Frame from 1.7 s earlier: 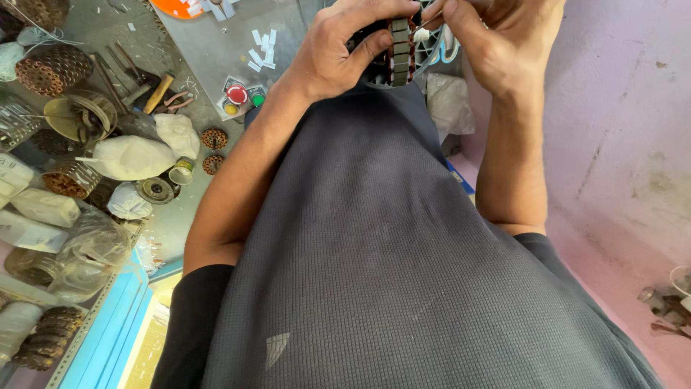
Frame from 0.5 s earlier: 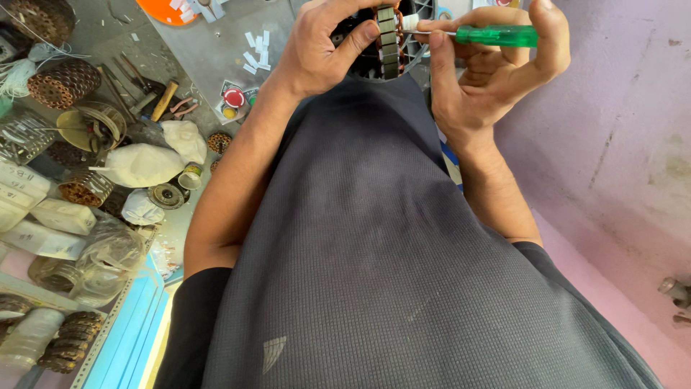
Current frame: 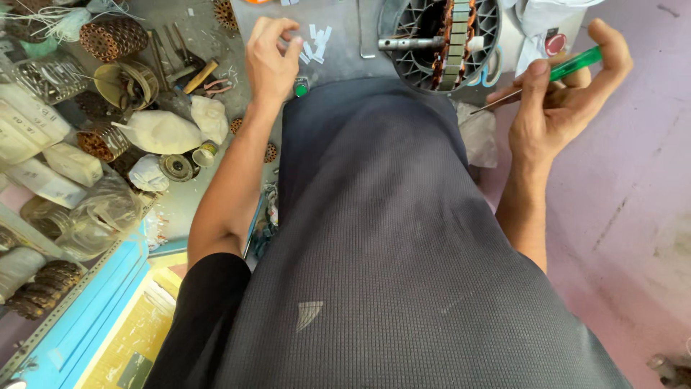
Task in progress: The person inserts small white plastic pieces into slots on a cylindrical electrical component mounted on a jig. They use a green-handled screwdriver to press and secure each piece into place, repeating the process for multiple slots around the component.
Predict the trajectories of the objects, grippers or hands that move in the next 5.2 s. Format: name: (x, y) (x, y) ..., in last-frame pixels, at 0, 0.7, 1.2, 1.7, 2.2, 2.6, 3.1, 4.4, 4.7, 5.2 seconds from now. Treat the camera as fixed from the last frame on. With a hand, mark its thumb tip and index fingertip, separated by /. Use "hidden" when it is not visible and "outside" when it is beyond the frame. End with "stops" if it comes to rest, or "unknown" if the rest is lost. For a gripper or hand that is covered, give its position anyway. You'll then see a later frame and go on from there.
copper-wound stator on a shaft: (456, 41) (456, 41) (456, 41) (456, 41) (456, 39) (452, 43) (455, 44) (447, 52) (448, 46) (469, 46)
green-handled screwdriver: (545, 78) (528, 87) (486, 100) (471, 101) (501, 89) (497, 91) (484, 83) (514, 47) (528, 47) (550, 85)
small white plastic piece: hidden (306, 25) (440, 79) (440, 89) (472, 53) (470, 50) (467, 51) (463, 41) hidden hidden
left hand: (303, 37)/(299, 24) (315, 29)/(313, 26) (427, 81)/(432, 63) (432, 85)/(436, 76) (438, 44)/(455, 3) (436, 38)/(465, 4) (448, 42)/(467, 13) (438, 74)/(463, 14) (442, 101)/outside (450, 92)/(480, 5)
right hand: (534, 66)/(595, 37) (515, 71)/(544, 47) (444, 81)/(454, 75) (450, 85)/(456, 78) (477, 58)/(488, 59) (474, 56)/(483, 52) (473, 59)/(474, 55) (463, 50)/(485, 28) (545, 35)/(586, 1) (519, 71)/(629, 78)

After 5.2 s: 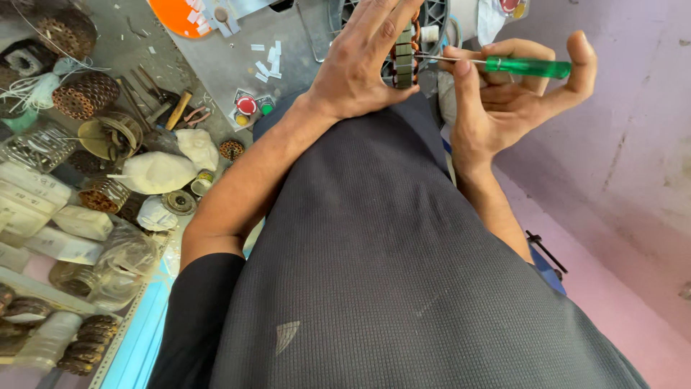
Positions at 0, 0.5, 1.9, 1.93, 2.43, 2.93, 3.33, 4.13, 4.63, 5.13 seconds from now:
copper-wound stator on a shaft: (405, 45) (422, 38) (404, 51) (404, 52) (391, 65) (391, 65) (391, 65) (391, 65) (391, 65) (392, 56)
green-handled screwdriver: (497, 65) (476, 89) (432, 25) (437, 26) (543, 38) (494, 52) (517, 69) (431, 105) (423, 94) (449, 82)
small white plastic piece: hidden hidden hidden hidden hidden hidden hidden (386, 95) (390, 95) (413, 57)
left hand: (410, 86)/outside (404, 58)/(405, 18) (399, 41)/(406, 14) (399, 39)/(404, 14) (336, 39)/(327, 23) (257, 59)/(253, 52) (270, 58)/(264, 53) (377, 98)/(373, 89) (380, 93)/(381, 88) (377, 56)/(386, 8)
right hand: (465, 56)/(570, 44) (450, 73)/(512, 97) (459, 14)/(447, 15) unknown

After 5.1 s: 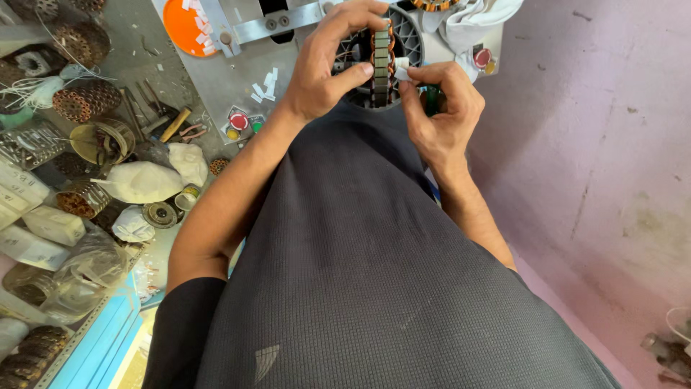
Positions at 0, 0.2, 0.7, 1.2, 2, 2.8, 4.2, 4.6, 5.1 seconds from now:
copper-wound stator on a shaft: (381, 61) (390, 57) (387, 58) (385, 61) (384, 67) (394, 55) (397, 58) (403, 52) (405, 62)
green-handled screwdriver: (432, 100) (433, 95) (426, 101) (431, 83) (439, 55) (471, 56) (476, 80) (461, 99) (452, 111)
left hand: (369, 70)/(380, 28) (378, 69)/(403, 31) (379, 67)/(399, 37) (382, 59)/(400, 37) (381, 78)/(397, 41) (404, 98)/(410, 8) (410, 97)/(411, 34) (408, 91)/(419, 24) (397, 69)/(421, 43)
right hand: (407, 79)/(416, 74) (408, 73)/(416, 67) (406, 72)/(411, 69) (403, 72)/(405, 69) (399, 65)/(408, 56) (459, 53)/(518, 30) (449, 71)/(539, 72) (439, 85)/(497, 107) (433, 95)/(472, 124)

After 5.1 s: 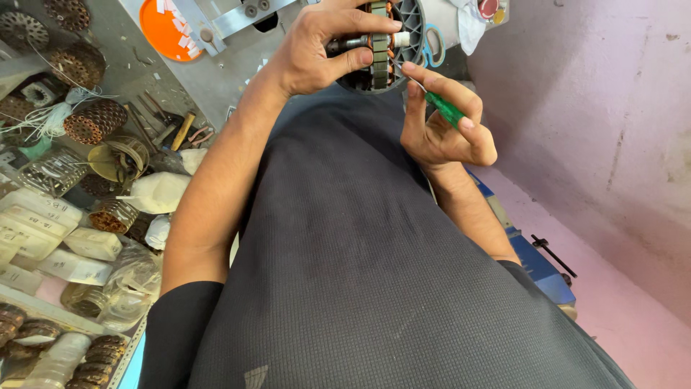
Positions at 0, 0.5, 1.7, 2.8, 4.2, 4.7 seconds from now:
copper-wound stator on a shaft: (380, 46) (381, 45) (380, 48) (385, 27) stops
green-handled screwdriver: (435, 99) (432, 67) (458, 17) (411, 66) (403, 88) (432, 79)
small white plastic piece: hidden hidden hidden (245, 79) (366, 84) (397, 56)
left hand: (372, 57)/(391, 25) (375, 58)/(390, 26) (377, 53)/(393, 29) (252, 84)/(242, 72) (359, 88)/(356, 80) (384, 63)/(381, 38)
right hand: (413, 82)/(457, 115) (412, 59)/(462, 76) (427, 20)/outside (408, 70)/(403, 55) (374, 86)/(380, 79) (407, 60)/(413, 52)

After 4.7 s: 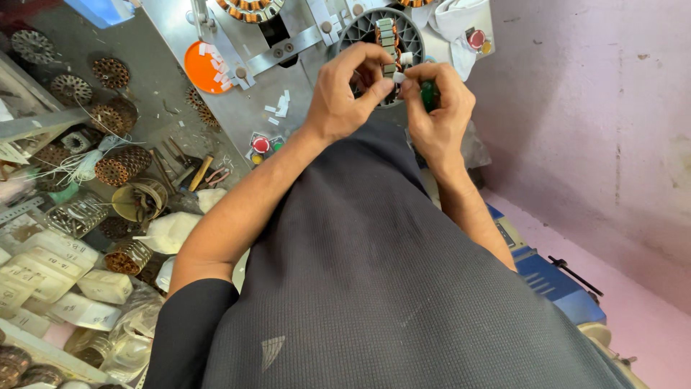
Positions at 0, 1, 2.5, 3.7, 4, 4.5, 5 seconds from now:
copper-wound stator on a shaft: (388, 52) (383, 69) (372, 77) (386, 61) (388, 61) stops
green-handled screwdriver: (429, 95) (414, 94) (423, 82) (440, 96) (439, 98) (438, 98) (464, 71)
left hand: (387, 83)/(384, 64) (381, 69)/(394, 45) (374, 82)/(387, 52) (378, 73)/(392, 35) (382, 76)/(397, 39) (387, 79)/(399, 43) (384, 71)/(401, 43)
right hand: (407, 80)/(412, 73) (403, 83)/(403, 77) (398, 71)/(413, 56) (421, 88)/(475, 96) (420, 90)/(471, 103) (418, 86)/(458, 101) (431, 64)/(484, 58)

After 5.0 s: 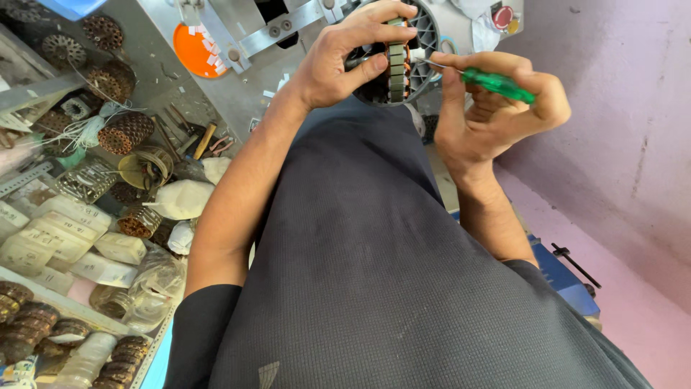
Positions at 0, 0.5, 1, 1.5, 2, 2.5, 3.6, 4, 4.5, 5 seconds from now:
copper-wound stator on a shaft: (396, 58) (398, 61) (395, 56) (378, 60) (378, 60) (378, 60) (396, 64) (397, 64) (396, 67) (394, 72)
green-handled screwdriver: (478, 78) (464, 27) (515, 55) (454, 65) (418, 98) (408, 108) (444, 97) (440, 101) (431, 82) (452, 51)
small white plastic piece: hidden hidden hidden hidden (294, 94) (358, 103) (414, 71) stops
left hand: (388, 63)/(409, 33) (393, 68)/(411, 39) (374, 58)/(376, 24) (269, 96)/(262, 86) (292, 100)/(282, 93) (347, 107)/(344, 97) (383, 76)/(407, 36) (385, 75)/(408, 46) (389, 68)/(408, 48) (386, 83)/(404, 49)
right hand: (441, 64)/(502, 67) (443, 35)/outside (477, 44)/(555, 34) (440, 49)/(479, 18) (396, 92)/(390, 78) (368, 104)/(370, 95) (417, 75)/(426, 69) (415, 75)/(422, 74) (412, 73)/(414, 68) (409, 70)/(417, 55)

